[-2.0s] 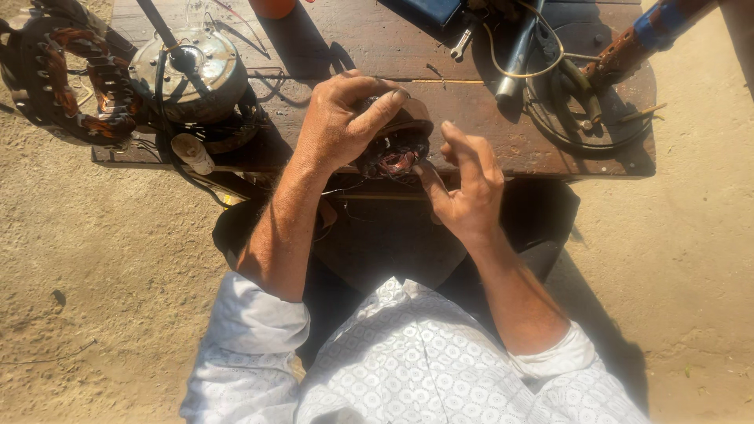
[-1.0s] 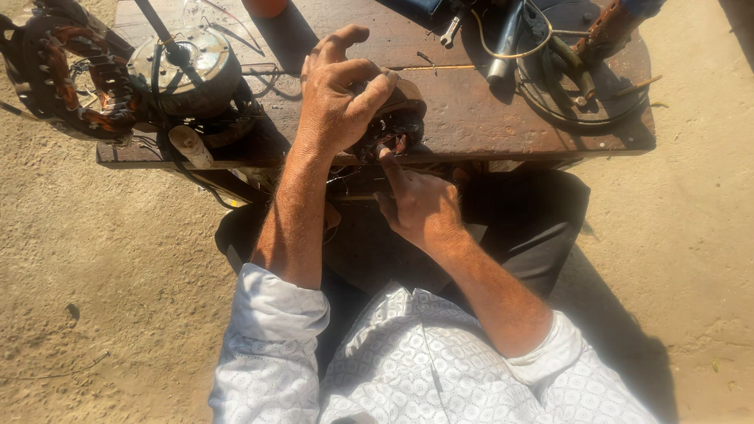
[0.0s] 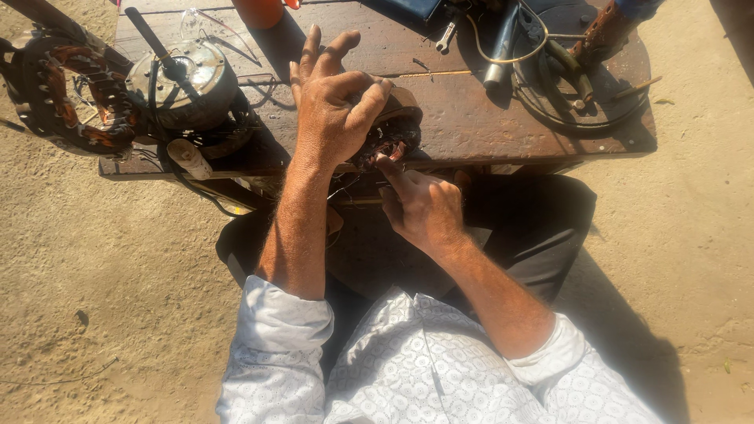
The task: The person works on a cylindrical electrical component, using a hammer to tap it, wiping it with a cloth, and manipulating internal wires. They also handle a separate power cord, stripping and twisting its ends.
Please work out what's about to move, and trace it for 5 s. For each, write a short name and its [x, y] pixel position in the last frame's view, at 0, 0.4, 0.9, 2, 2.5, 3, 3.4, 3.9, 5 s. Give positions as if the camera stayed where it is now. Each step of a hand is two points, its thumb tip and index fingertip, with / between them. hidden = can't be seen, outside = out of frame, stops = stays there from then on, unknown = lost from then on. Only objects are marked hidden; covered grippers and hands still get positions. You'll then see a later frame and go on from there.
right hand: [387, 193]/[378, 157] [388, 191]/[378, 156] [388, 194]/[383, 152] [388, 193]/[393, 144] [393, 196]/[394, 146] [390, 202]/[379, 157] [393, 201]/[381, 154] [397, 198]/[384, 152] [400, 193]/[394, 143]

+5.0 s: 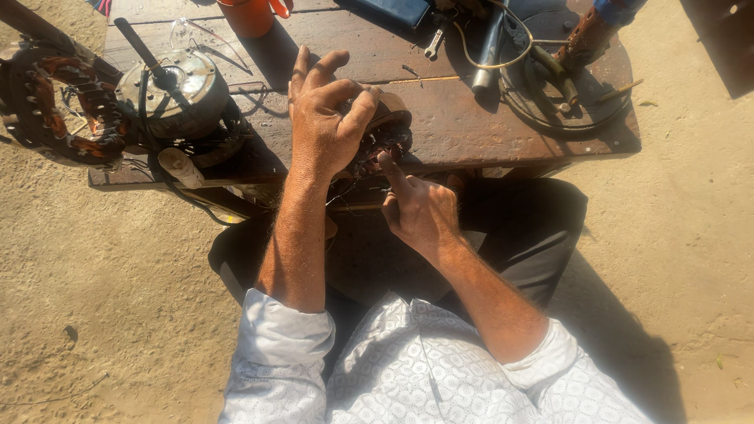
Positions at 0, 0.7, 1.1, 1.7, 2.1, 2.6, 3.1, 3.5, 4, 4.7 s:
small cylindrical stator with copper windings: [377, 132] [383, 132] [382, 130] [390, 131] [380, 129] [367, 136] [359, 139] [367, 139] [341, 128] [379, 143]
left hand: [374, 98]/[371, 99] [384, 94]/[379, 99] [383, 89]/[375, 94] [399, 87]/[391, 84] [392, 122]/[376, 86] [355, 135]/[344, 101] [337, 136]/[328, 103] [351, 131]/[343, 100] [305, 107]/[309, 89] [381, 130]/[381, 97]
right hand: [394, 197]/[388, 148] [406, 189]/[403, 143] [410, 189]/[402, 141] [395, 191]/[404, 146] [394, 195]/[401, 148] [390, 200]/[393, 171] [404, 182]/[415, 178] [406, 189]/[410, 178] [405, 191]/[408, 163] [434, 169]/[448, 115]

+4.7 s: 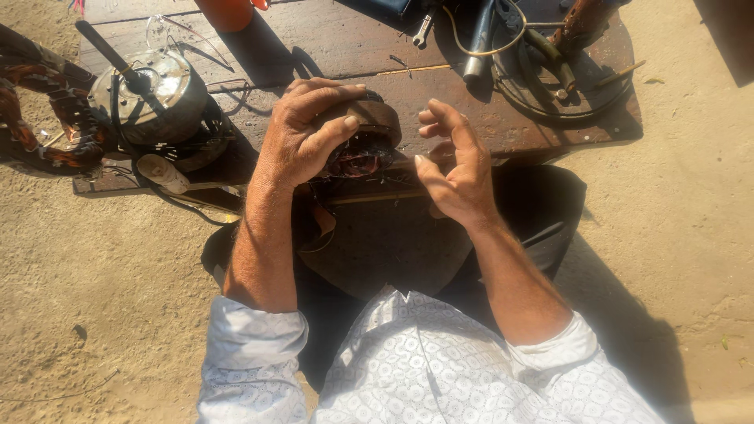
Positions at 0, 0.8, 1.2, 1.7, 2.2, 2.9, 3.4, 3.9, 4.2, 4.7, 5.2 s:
small cylindrical stator with copper windings: [359, 137] [309, 104] [327, 112] [324, 110] [331, 116] [343, 120] stops
left hand: [359, 124]/[358, 88] [263, 88]/[270, 113] [289, 121]/[288, 142] [324, 153]/[303, 124] [363, 160]/[328, 126] [364, 165]/[334, 133] [368, 165]/[338, 132] [402, 193]/[400, 187] [389, 202]/[400, 197] [368, 204]/[360, 178] [376, 200]/[368, 186]
right hand: [419, 161]/[429, 104] [375, 149]/[378, 114] [383, 150]/[379, 117] [388, 153]/[384, 129] [367, 140]/[369, 130] [400, 140]/[401, 139] [406, 149]/[407, 147] [400, 166]/[403, 149] [391, 183]/[387, 152] [373, 182]/[382, 178] [363, 185]/[371, 178]

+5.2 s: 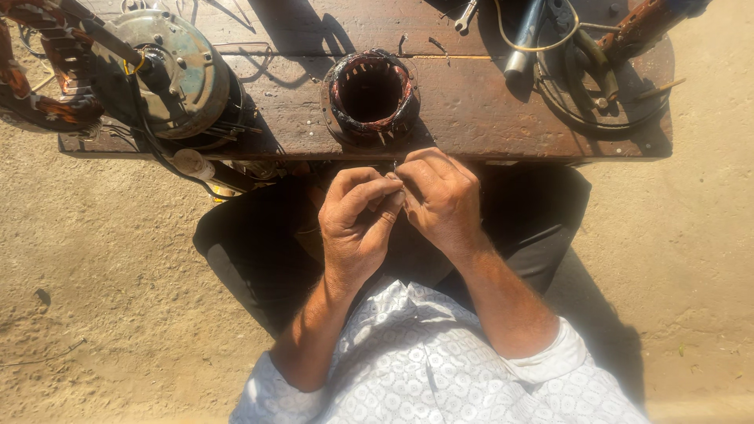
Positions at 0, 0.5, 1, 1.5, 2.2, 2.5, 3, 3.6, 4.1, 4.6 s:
short black insulating sleeve: [402, 44] [402, 44] [402, 44] [402, 44] [404, 31] [411, 39] [416, 24] hidden hidden hidden
left hand: [406, 198]/[402, 182] [382, 176]/[376, 164] [355, 132]/[349, 128] [352, 124]/[332, 105] [323, 114]/[303, 95] [333, 74]/[323, 53] [380, 37]/[367, 29] [364, 68]/[354, 65] [339, 102]/[332, 102] [332, 92]/[344, 93]
right hand: [390, 176]/[401, 171] [398, 180]/[407, 172] [427, 167]/[438, 165] [430, 174]/[423, 163] [399, 43]/[400, 41] [414, 26]/[416, 32] [404, 31]/[404, 29] [401, 31]/[403, 34] [404, 60]/[407, 64] [397, 75]/[399, 75]

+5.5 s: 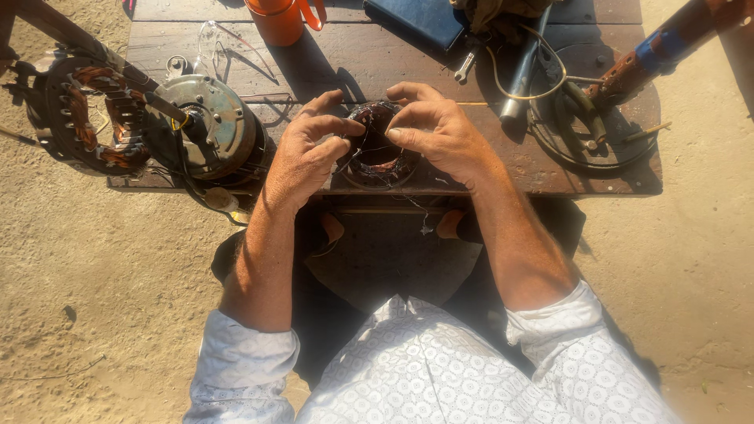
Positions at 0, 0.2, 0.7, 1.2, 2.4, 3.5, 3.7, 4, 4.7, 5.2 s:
small cylindrical stator with copper windings: [379, 145] [379, 145] [379, 145] [379, 145] [379, 145] [388, 163] [392, 165] [400, 160] stops
short black insulating sleeve: hidden hidden hidden [385, 102] [441, 63] [407, 64] [407, 64] hidden hidden hidden
left hand: [346, 148]/[362, 130] [366, 143]/[367, 129] [367, 133]/[367, 127] [366, 112]/[365, 112] [344, 95]/[345, 90] [348, 211]/[344, 172] [363, 222]/[353, 189] [398, 239]/[381, 199] [375, 205]/[364, 178] [388, 215]/[385, 207]
right hand: [393, 136]/[392, 137] [389, 139]/[390, 140] [399, 137]/[394, 116] [387, 106]/[391, 97] [426, 90]/[424, 82] [436, 163]/[430, 149] [444, 151]/[428, 141] [448, 119]/[421, 122] [387, 212]/[406, 171] [417, 203]/[411, 169]

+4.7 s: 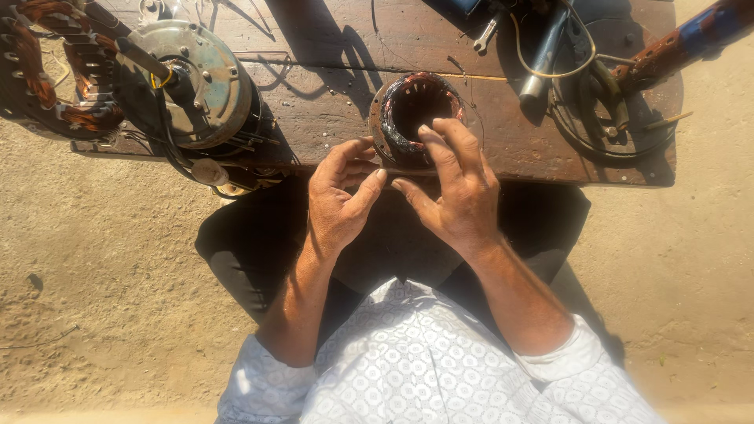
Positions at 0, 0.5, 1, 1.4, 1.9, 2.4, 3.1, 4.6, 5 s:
left hand: [382, 176]/[370, 145] [395, 188]/[392, 178] [398, 184]/[395, 175] [396, 198]/[394, 194] [391, 187]/[387, 180] [414, 190]/[408, 162] [370, 183]/[375, 179] [395, 156]/[390, 149] [397, 158]/[384, 135]
right hand: [396, 185]/[424, 140] [427, 176]/[426, 138] [407, 161]/[420, 124] [406, 144]/[410, 132] [425, 106]/[427, 109] [430, 169]/[434, 167] [437, 195]/[439, 195] [420, 170]/[428, 139] [419, 170]/[428, 138]

